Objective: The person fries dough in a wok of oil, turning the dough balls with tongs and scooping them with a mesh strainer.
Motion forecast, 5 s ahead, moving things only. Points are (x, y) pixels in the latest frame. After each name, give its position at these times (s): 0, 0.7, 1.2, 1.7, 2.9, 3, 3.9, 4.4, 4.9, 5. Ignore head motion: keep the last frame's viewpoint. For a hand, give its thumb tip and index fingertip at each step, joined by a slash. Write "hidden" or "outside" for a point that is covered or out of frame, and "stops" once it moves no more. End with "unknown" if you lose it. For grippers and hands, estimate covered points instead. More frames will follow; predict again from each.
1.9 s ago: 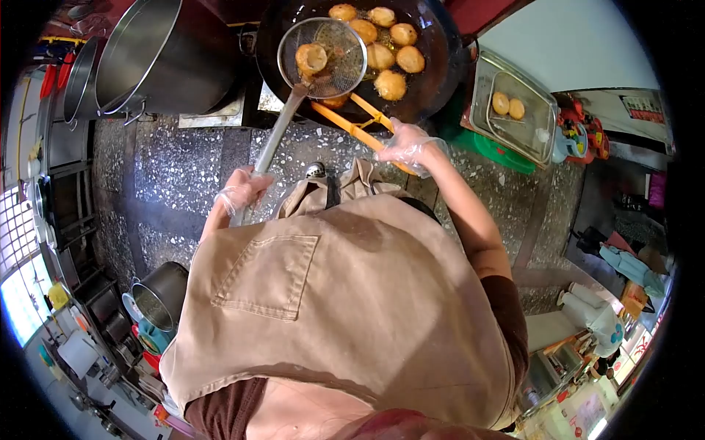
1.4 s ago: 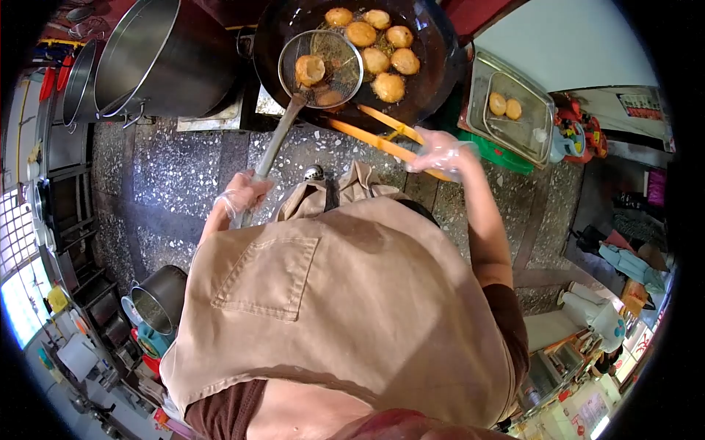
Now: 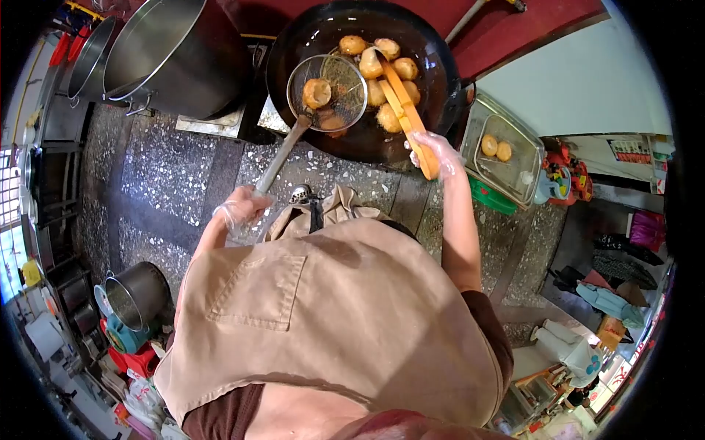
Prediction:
bamboo tongs: (407, 113) (392, 147) (398, 148) (384, 130) (418, 106) (420, 106) (421, 137) (416, 135) (389, 137) (389, 137)
round golden dough ball: (371, 64) (351, 99) stops
right hand: (414, 134)/(409, 136) (394, 180)/(399, 166) (393, 184)/(425, 160) (395, 163)/(416, 126) (439, 137)/(440, 96) (439, 138)/(442, 97) (434, 171)/(449, 132) (418, 170)/(442, 136) (394, 170)/(414, 138) (395, 170)/(414, 139)

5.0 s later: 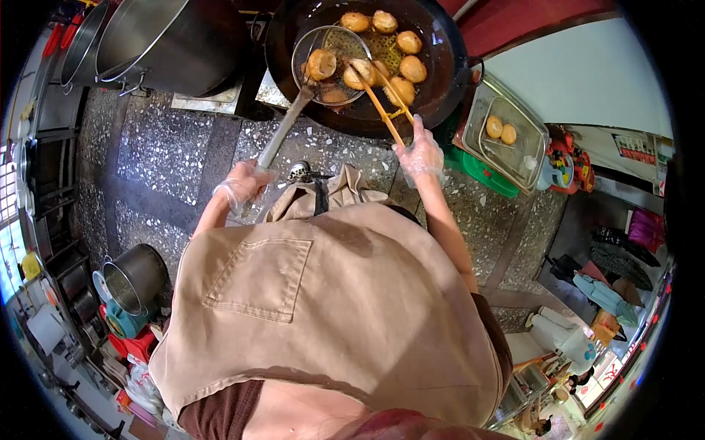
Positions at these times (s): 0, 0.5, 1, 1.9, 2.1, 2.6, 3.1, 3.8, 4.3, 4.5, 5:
bamboo tongs: (394, 113) (399, 115) (402, 112) (406, 78) (408, 81) (412, 88) (412, 83) (398, 93) (386, 115) (370, 113) (344, 129)
right hand: (399, 148)/(421, 117) (403, 149)/(421, 118) (407, 146)/(424, 116) (435, 87)/(424, 63) (439, 95)/(428, 70) (441, 107)/(433, 82) (438, 106)/(431, 81) (428, 116)/(419, 89) (393, 149)/(377, 140) (379, 147)/(355, 137) (353, 154)/(323, 151)

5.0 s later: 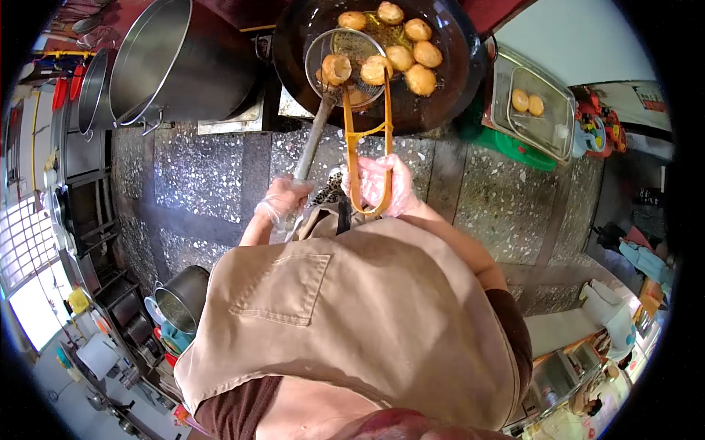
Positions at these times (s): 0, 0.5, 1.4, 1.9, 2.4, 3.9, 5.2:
bamboo tongs: (369, 134) (351, 133) (364, 116) (350, 110) (347, 118) (417, 115) (414, 112)
right hand: (383, 158)/(352, 159) (357, 159)/(334, 155) (363, 136)/(346, 135) (357, 128)/(333, 129) (345, 136)/(331, 142) (410, 139)/(419, 137) (416, 137)/(421, 141)

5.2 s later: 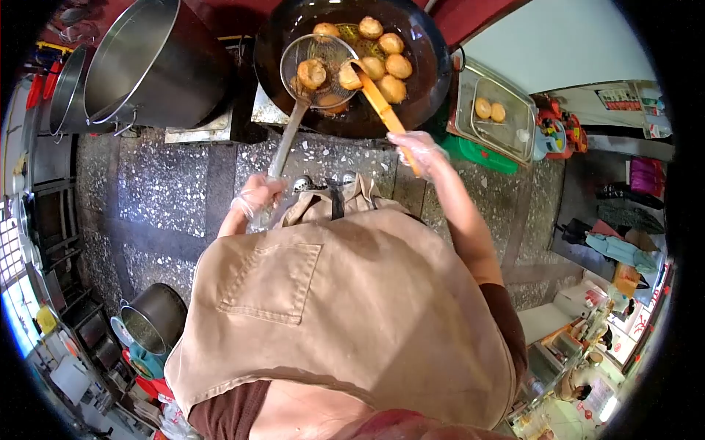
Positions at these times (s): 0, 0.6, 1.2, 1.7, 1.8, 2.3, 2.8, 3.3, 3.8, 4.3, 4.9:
bamboo tongs: (387, 114) (418, 114) (415, 120) (406, 124) stops
round golden dough ball: (350, 76) (376, 105) (370, 107) stops
right hand: (389, 137)/(393, 142) (447, 121)/(445, 104) (434, 140)/(444, 126) (421, 145)/(433, 132) stops

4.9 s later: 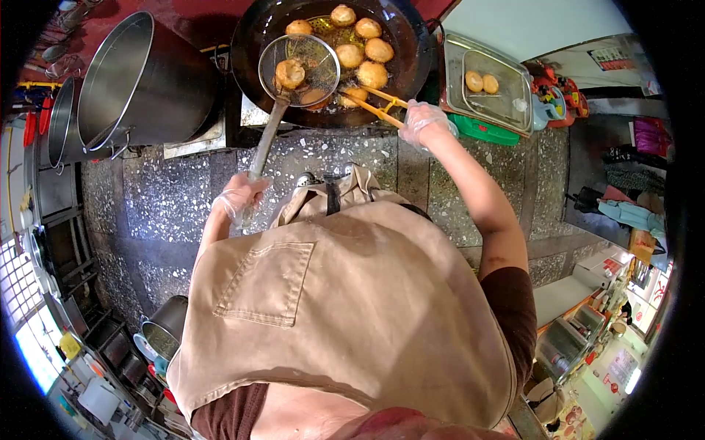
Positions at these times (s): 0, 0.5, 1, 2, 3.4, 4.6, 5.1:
round golden dough ball: (352, 97) (352, 97) (353, 96) (366, 103) (364, 104) (349, 97) (350, 97)
left hand: (269, 181)/(260, 190) (269, 180)/(259, 193) (266, 180)/(258, 191) (248, 169)/(247, 174) (247, 166)/(240, 171) (253, 171)/(244, 185) (256, 172)/(244, 187)
right hand: (406, 126)/(415, 112) (406, 126)/(414, 112) (407, 125)/(414, 113) (401, 140)/(400, 127) (397, 135)/(397, 121) (402, 134)/(407, 126) (404, 131)/(410, 122)

